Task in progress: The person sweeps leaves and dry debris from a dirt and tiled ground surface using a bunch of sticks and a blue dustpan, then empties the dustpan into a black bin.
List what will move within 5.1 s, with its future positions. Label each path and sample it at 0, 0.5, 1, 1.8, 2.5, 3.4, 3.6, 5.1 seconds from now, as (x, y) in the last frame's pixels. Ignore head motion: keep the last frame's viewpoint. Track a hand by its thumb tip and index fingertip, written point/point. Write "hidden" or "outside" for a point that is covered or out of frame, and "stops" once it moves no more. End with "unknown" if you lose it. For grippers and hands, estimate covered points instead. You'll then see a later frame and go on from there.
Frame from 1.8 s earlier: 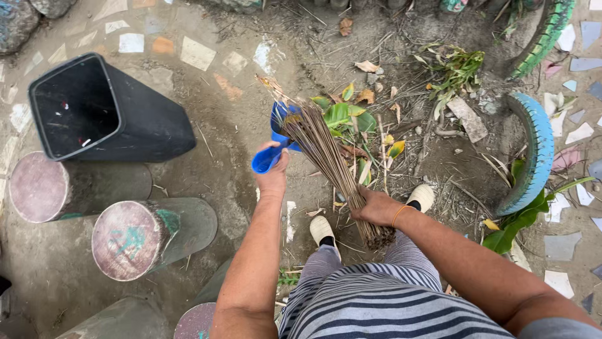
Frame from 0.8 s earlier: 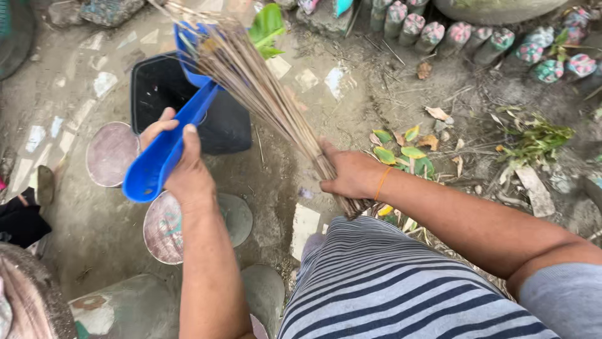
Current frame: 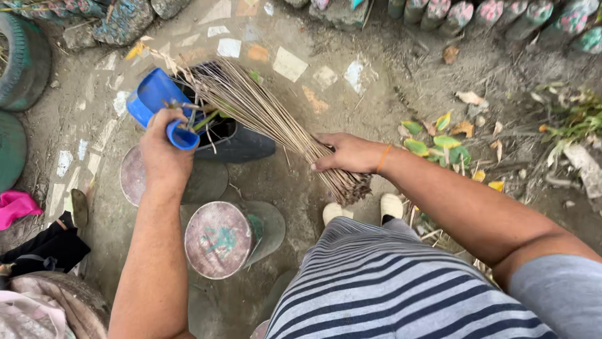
blue long-handled dustpan: (158, 102) (154, 136) (183, 109) (293, 64) (354, 121) (422, 34) (430, 17) (531, 54)
stick broom: (277, 125) (284, 106) (303, 138) (414, 154) (485, 184) (507, 50) outside (534, 139)
large bright green leaf: (252, 79) (214, 90) hidden hidden hidden hidden hidden hidden
left hand: (187, 133)/(181, 123) (120, 70)/(98, 52) (148, 38)/(133, 1) (222, 15)/outside (313, 98)/(306, 86) (387, 27)/(381, 12) (395, 12)/outside (510, 63)/(518, 48)
right hand: (315, 169)/(315, 138) (337, 148)/(325, 137) (352, 171)/(346, 160) (414, 196)/(399, 199) (494, 203)/(472, 199) (503, 73)/(480, 73) (525, 10)/(507, 7) (519, 144)/(506, 144)

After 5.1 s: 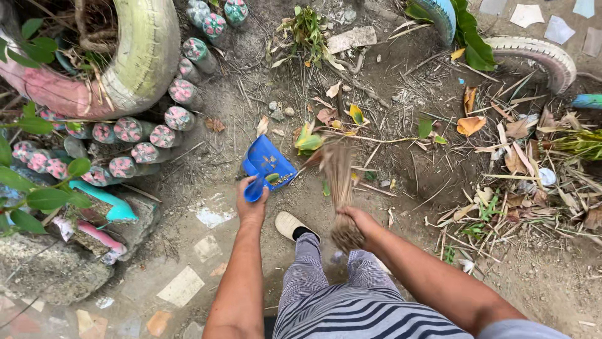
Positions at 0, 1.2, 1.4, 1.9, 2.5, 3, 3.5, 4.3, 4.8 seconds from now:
blue long-handled dustpan: (263, 171) (257, 166) (247, 166) (230, 146) (234, 133) (229, 168) (230, 254) outside outside
stick broom: (340, 193) (336, 148) (317, 170) (304, 107) (315, 105) (297, 180) (310, 220) outside outside
left hand: (266, 190)/(254, 180) (268, 176)/(257, 167) (254, 170)/(242, 164) (235, 148)/(222, 144) (243, 139)/(232, 132) (236, 167)/(223, 163) (227, 265)/(211, 267) outside outside
right hand: (342, 209)/(339, 215) (339, 173)/(343, 159) (343, 196)/(343, 174) (310, 136)/(317, 115) (320, 133)/(328, 120) (329, 212)/(322, 181) (365, 238)/(332, 206) outside outside

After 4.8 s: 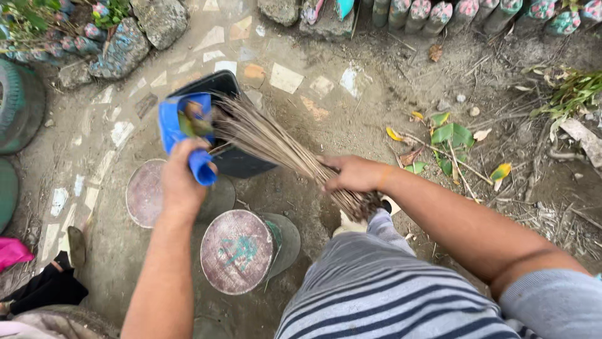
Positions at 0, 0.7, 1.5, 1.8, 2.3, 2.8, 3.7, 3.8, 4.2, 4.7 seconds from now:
blue long-handled dustpan: (182, 127) (187, 53) (328, 82) (328, 85) (326, 63) (368, 26) (404, 2) (413, 5) outside outside
stick broom: (292, 153) (329, 131) (423, 156) (435, 142) (430, 78) (441, 20) outside outside (557, 44) (592, 61)
left hand: (208, 161)/(202, 143) (216, 104)/(210, 84) (307, 100)/(305, 87) (315, 96)/(312, 83) (306, 65)/(301, 53) (336, 23)/(332, 12) outside outside outside outside
right hand: (324, 190)/(317, 155) (382, 171)/(368, 150) (438, 162)/(425, 164) (429, 155)/(421, 159) (440, 91)/(428, 93) (437, 30)/(424, 39) outside (499, 11)/(487, 12) (549, 47)/(527, 54) (597, 74)/(587, 60)

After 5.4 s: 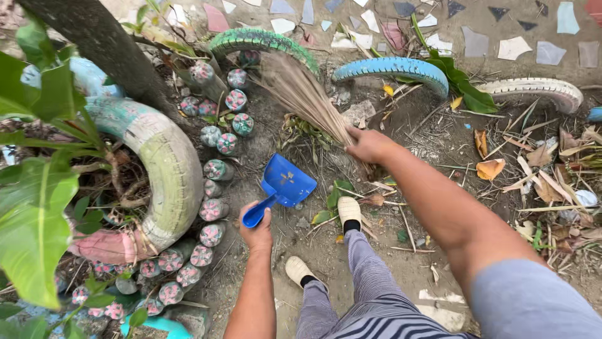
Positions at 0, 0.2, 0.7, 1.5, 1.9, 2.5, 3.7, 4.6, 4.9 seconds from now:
blue long-handled dustpan: (280, 189) (290, 178) (301, 170) (301, 178) (303, 206) (314, 237) (370, 322) outside outside
stick broom: (315, 106) (363, 115) (432, 108) (413, 187) (472, 305) (386, 286) (490, 297) (430, 256) (458, 313)
flat pale rectangular scrap: (357, 114) (357, 114) (397, 118) (391, 181) (398, 199) hidden (401, 305) (383, 322) (385, 334)
left hand: (268, 210)/(256, 205) (272, 205)/(261, 201) (283, 198)/(272, 193) (285, 202)/(274, 194) (282, 229)/(272, 220) (297, 252)/(288, 244) (366, 336)/(355, 336) outside outside
right hand: (350, 151)/(352, 127) (384, 143)/(382, 136) (449, 129)/(447, 113) (418, 200)/(424, 192) outside/(481, 334) (400, 318)/(393, 307) (547, 326)/(520, 294) (462, 290)/(454, 261) (509, 338)/(484, 304)

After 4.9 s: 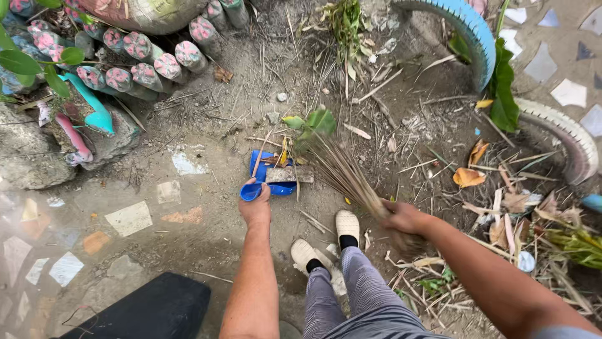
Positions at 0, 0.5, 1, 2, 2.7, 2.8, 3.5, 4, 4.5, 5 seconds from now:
blue long-handled dustpan: (264, 179) (269, 180) (268, 182) (258, 193) (214, 283) (204, 302) outside outside outside outside
stick broom: (360, 190) (356, 167) (440, 202) (323, 233) (312, 280) (311, 290) outside outside outside outside
broad dark green leaf: (318, 126) (312, 136) (309, 146) (279, 172) (219, 258) (206, 277) outside outside outside hidden
left hand: (266, 185)/(257, 180) (270, 187)/(260, 182) (274, 190)/(265, 184) (270, 204)/(261, 198) (222, 301)/(209, 301) (212, 322)/(199, 323) outside outside outside outside
right hand: (383, 222)/(384, 200) (374, 208)/(376, 189) (434, 234)/(447, 226) (335, 273)/(345, 242) (353, 328)/(342, 277) (354, 333)/(338, 279) outside outside outside outside

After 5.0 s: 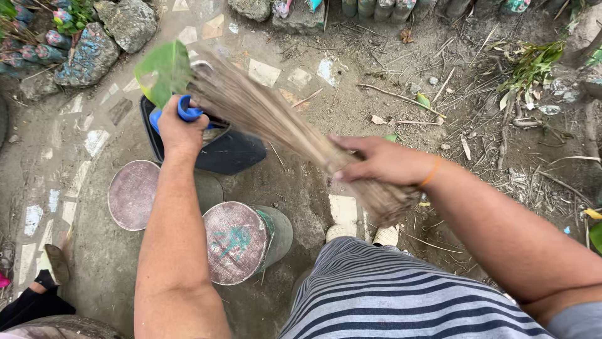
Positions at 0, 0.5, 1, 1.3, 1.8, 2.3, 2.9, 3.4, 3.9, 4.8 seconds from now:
blue long-handled dustpan: (183, 113) (210, 106) (166, 65) (206, 77) (295, 29) (273, 33) (246, 33) (285, 23) outside outside
stick broom: (296, 137) (375, 162) (308, 167) (389, 170) (303, 215) (391, 153) (332, 109) (390, 96) (397, 45) (427, 48)
broad dark green leaf: (164, 72) (288, 94) (286, 100) (299, 138) (299, 138) (365, 116) (399, 102) stops
left hand: (201, 118)/(193, 109) (217, 119)/(210, 109) (122, 80)/(109, 49) (157, 65)/(147, 38) (222, 0)/outside (228, 36)/(214, 18) (203, 40)/(190, 25) (249, 25)/(239, 12) outside outside
right hand: (338, 178)/(335, 141) (407, 181)/(397, 175) (318, 175)/(310, 181) (404, 172)/(393, 175) (314, 210)/(307, 218) (392, 157)/(379, 159) (346, 115)/(347, 115) (377, 106)/(367, 114) (414, 64)/(410, 54) (444, 57)/(434, 60)

